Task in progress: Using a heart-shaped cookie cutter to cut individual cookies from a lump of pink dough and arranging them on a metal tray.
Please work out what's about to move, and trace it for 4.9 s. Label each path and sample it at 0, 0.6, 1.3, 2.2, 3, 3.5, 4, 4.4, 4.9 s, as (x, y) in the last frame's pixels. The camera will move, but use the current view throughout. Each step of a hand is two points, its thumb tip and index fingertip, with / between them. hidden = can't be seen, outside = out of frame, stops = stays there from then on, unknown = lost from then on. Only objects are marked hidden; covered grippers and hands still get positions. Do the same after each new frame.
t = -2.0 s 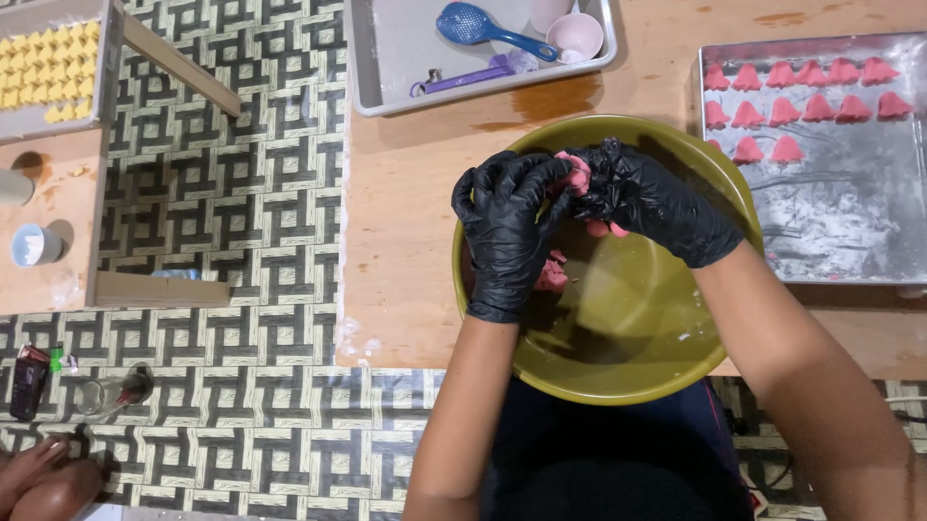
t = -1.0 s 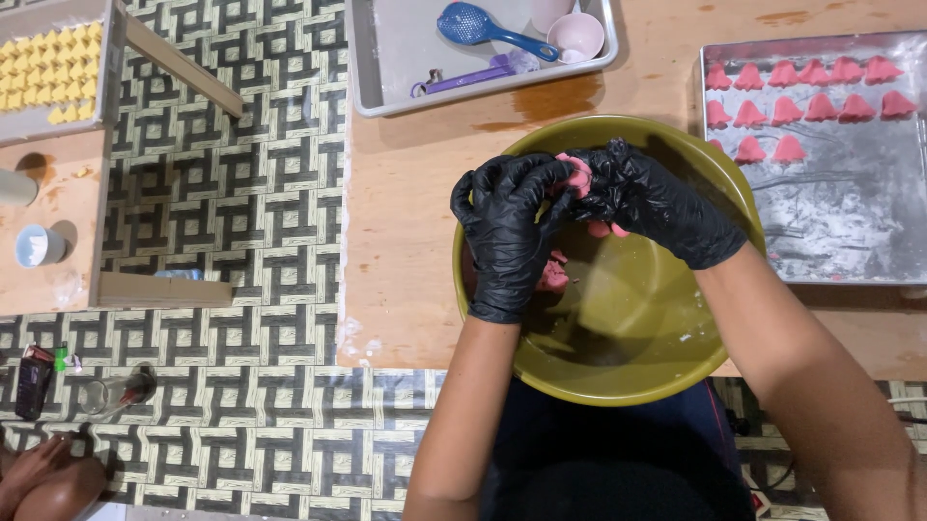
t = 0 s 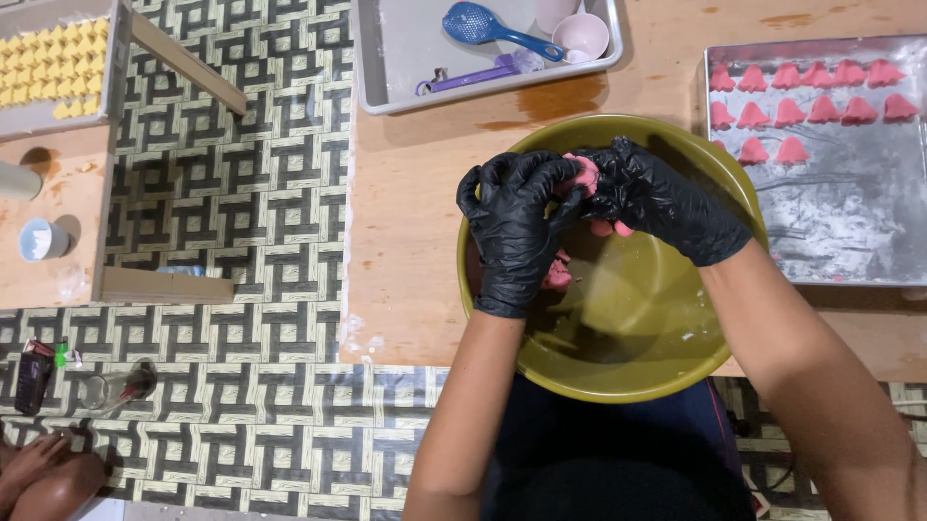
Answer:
metal cookie cutter: (569, 174) (566, 177) (566, 185) (554, 172) (540, 163) (539, 163) (572, 190) stops
pink dough cookie: (582, 174) (582, 175) (581, 184) (566, 170) (552, 158) (551, 159) (583, 186) stops
left hand: (581, 191)/(573, 171) (578, 198)/(570, 157) (579, 205)/(571, 164) (562, 192)/(548, 155) (559, 180)/(531, 149) (560, 179)/(527, 148) (575, 203)/(569, 165) stops
right hand: (611, 148)/(583, 184) (605, 132)/(566, 164) (609, 136)/(578, 176) (585, 165)/(574, 168) (568, 205)/(551, 193) (554, 199)/(545, 185) (587, 144)/(578, 150) (596, 144)/(587, 148) (599, 142)/(591, 141)

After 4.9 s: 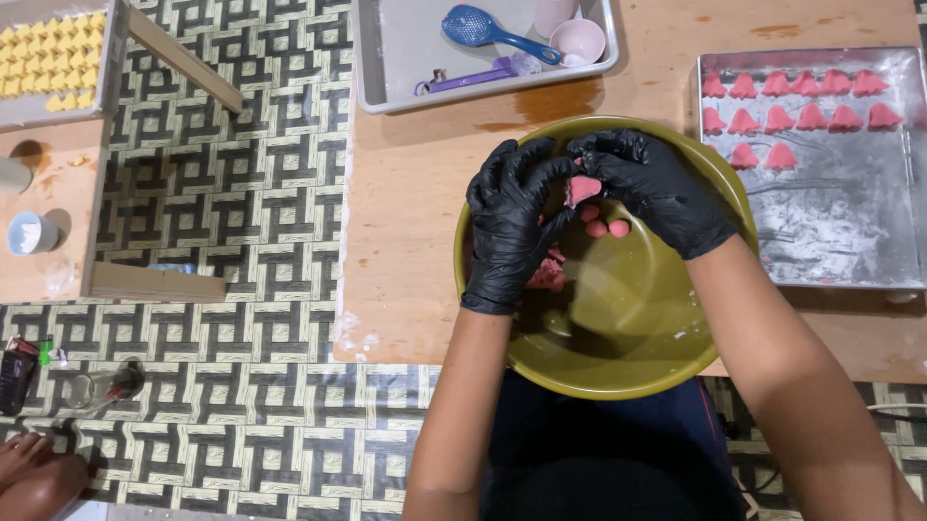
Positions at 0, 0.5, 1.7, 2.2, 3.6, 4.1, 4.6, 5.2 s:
metal cookie cutter: (572, 191) (546, 171) (536, 165) (554, 174) (564, 192) (564, 191) (567, 192) (503, 155)
pink dough cookie: (584, 190) (553, 165) (538, 162) (558, 170) (560, 191) (558, 188) (560, 189) (581, 162)
left hand: (574, 206)/(572, 166) (562, 183)/(529, 152) (547, 172)/(524, 149) (561, 185)/(538, 152) (573, 201)/(565, 163) (570, 197)/(565, 161) (572, 199)/(563, 161) (529, 169)/(487, 149)
right hand: (595, 142)/(588, 142) (570, 196)/(568, 185) (563, 174)/(571, 171) (567, 177)/(558, 156) (557, 181)/(558, 180) (536, 181)/(539, 183) (562, 175)/(553, 173) (584, 162)/(571, 164)

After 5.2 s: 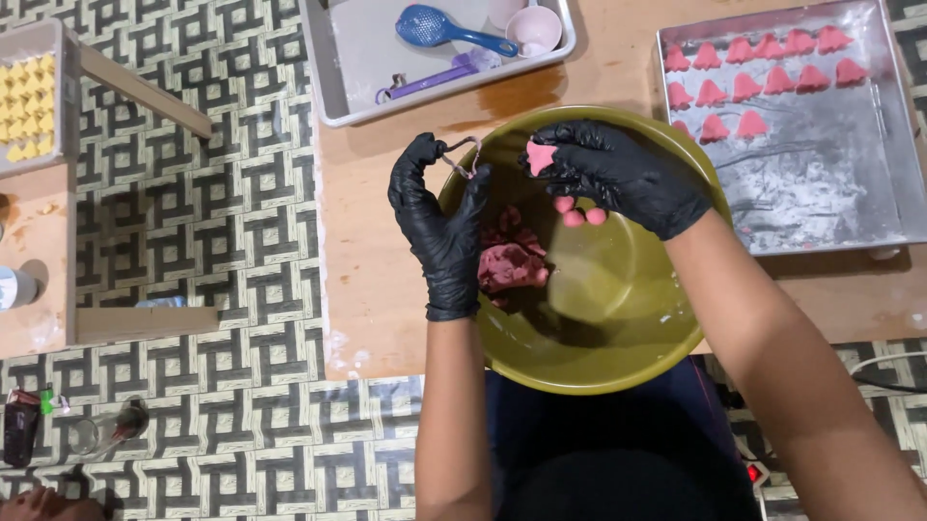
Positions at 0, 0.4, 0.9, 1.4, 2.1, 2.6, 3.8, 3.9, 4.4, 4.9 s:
metal cookie cutter: (462, 158) (468, 155) (478, 161) (487, 158) (491, 160) (491, 161) (447, 140) (448, 140) (457, 140) (460, 143)
pink dough cookie: (540, 156) (551, 164) (616, 78) (831, 117) (792, 133) (785, 118) stops
large lump of pink dough: (510, 268) (510, 268) (510, 268) (510, 268) (510, 268) (510, 268) (490, 279) (491, 279) (497, 242) (503, 256)
left hand: (490, 168)/(445, 153) (491, 165)/(450, 151) (492, 172)/(455, 150) (497, 171)/(463, 146) (503, 172)/(467, 148) (503, 174)/(468, 148) (463, 138)/(419, 126) (466, 138)/(420, 126) (471, 153)/(433, 130) (476, 158)/(434, 134)
right hand: (545, 154)/(535, 157) (551, 162)/(552, 152) (636, 82)/(627, 59) (826, 119)/(852, 93) (804, 133)/(799, 104) (788, 116)/(785, 94) (490, 284)/(481, 237) (493, 276)/(481, 242) (506, 267)/(483, 218) (523, 223)/(500, 216)

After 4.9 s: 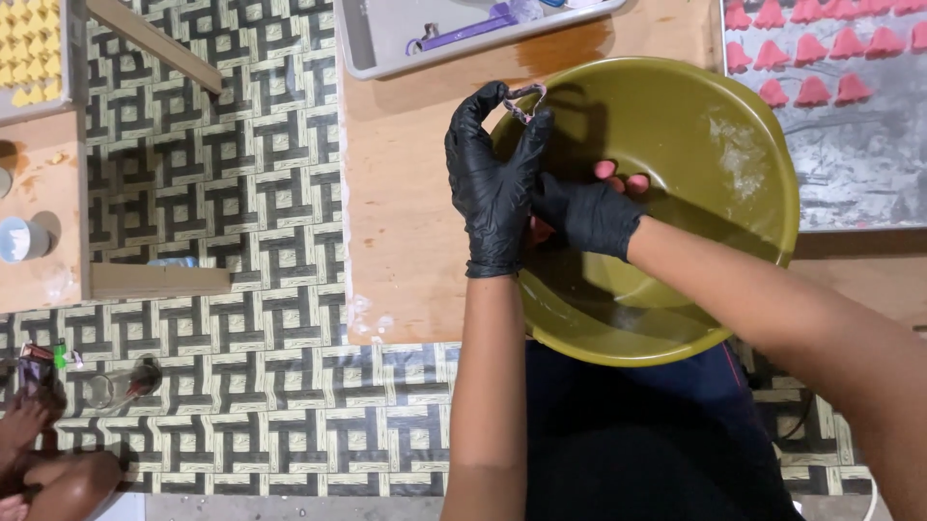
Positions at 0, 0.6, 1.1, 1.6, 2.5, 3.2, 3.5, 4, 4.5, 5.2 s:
metal cookie cutter: (524, 101) (529, 102) (534, 105) (539, 114) (531, 116) (533, 118) (536, 118) stops
small pink dough ball: (604, 169) hidden hidden (602, 170) (594, 112) (614, 102) (619, 105) (618, 101) (616, 97) (638, 81)
left hand: (541, 118)/(495, 91) (544, 117)/(501, 90) (552, 120)/(510, 92) (559, 126)/(517, 102) (553, 130)/(509, 105) (552, 129)/(510, 104) (553, 130)/(512, 104) stops
right hand: (563, 194)/(539, 186) (541, 235)/(523, 209) (584, 204)/(588, 212) (603, 176)/(613, 168) (597, 107)/(584, 115) (618, 103)/(604, 113) (624, 99)/(612, 112) (616, 97)/(605, 107) (617, 97)/(605, 100) (636, 87)/(634, 78)

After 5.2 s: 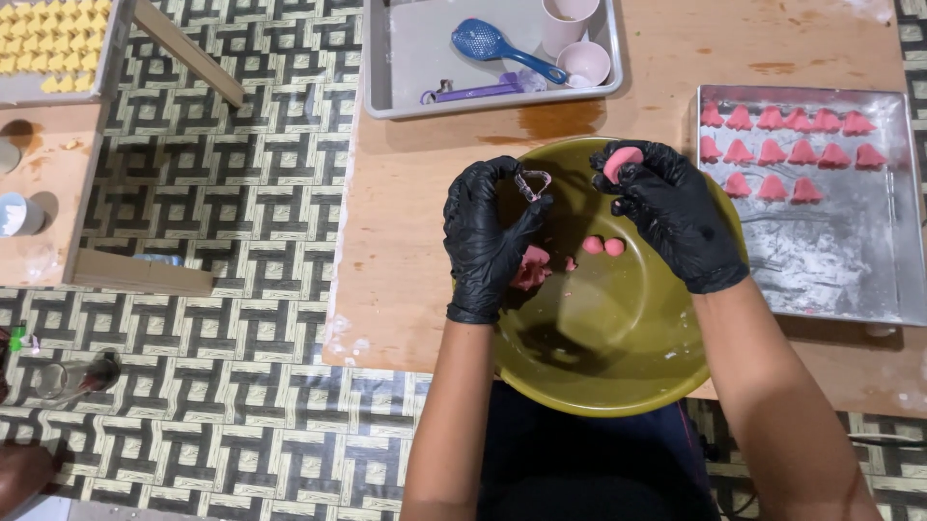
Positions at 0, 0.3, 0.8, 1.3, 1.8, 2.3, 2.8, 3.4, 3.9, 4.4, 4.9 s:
metal cookie cutter: (533, 185) (532, 185) (534, 186) (533, 187) (533, 187) (533, 187) (534, 187) (534, 186) (537, 187) (565, 209) (564, 207)
small pink dough ball: (621, 162) (623, 165) (624, 169) (620, 175) (613, 173) (610, 170) (611, 166) (630, 170) (615, 175) (573, 207) (575, 204)
left hand: (548, 195)/(512, 170) (548, 197)/(512, 170) (548, 197)/(513, 168) (550, 198)/(514, 169) (550, 199)/(514, 172) (550, 199)/(514, 170) (550, 198)/(514, 170) (551, 199)/(515, 171) (552, 200)/(517, 170) (591, 229)/(567, 185) (586, 226)/(565, 180)
right hand: (618, 168)/(617, 159) (622, 166)/(619, 157) (634, 150)/(625, 157) (630, 157)/(629, 162) (627, 162)/(618, 164) (607, 176)/(601, 171) (598, 180)/(599, 169) (614, 172)/(617, 166) (623, 163)/(617, 174) (613, 147)/(565, 201) (620, 146)/(564, 194)

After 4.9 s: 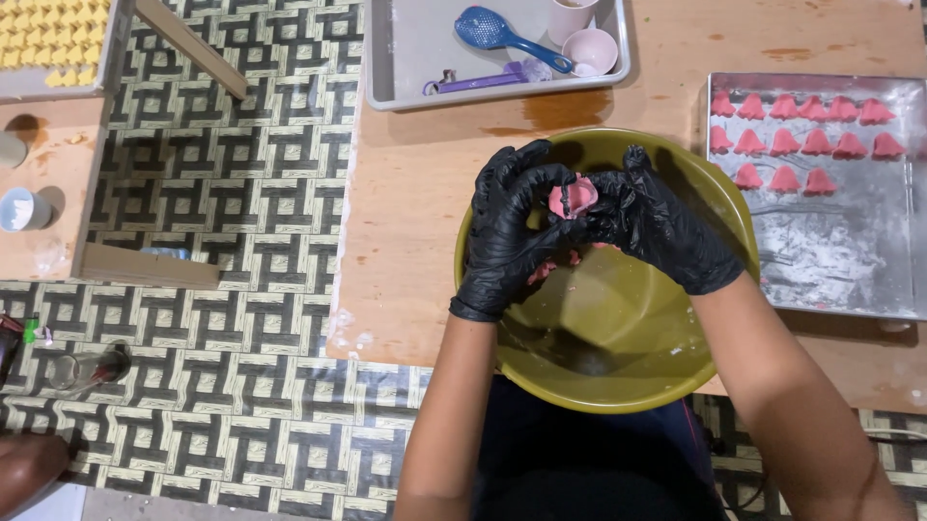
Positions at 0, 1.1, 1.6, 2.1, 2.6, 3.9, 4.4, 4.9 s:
left hand: (588, 219)/(566, 172) (579, 209)/(572, 162) (575, 209)/(563, 161) (572, 207)/(563, 164) (566, 202)/(567, 168) stops
right hand: (624, 137)/(565, 187) (633, 130)/(569, 176) (636, 137)/(566, 174) (641, 139)/(577, 172) (641, 142)/(576, 173) (612, 149)/(563, 174) (605, 147)/(562, 166) (611, 150)/(568, 158)

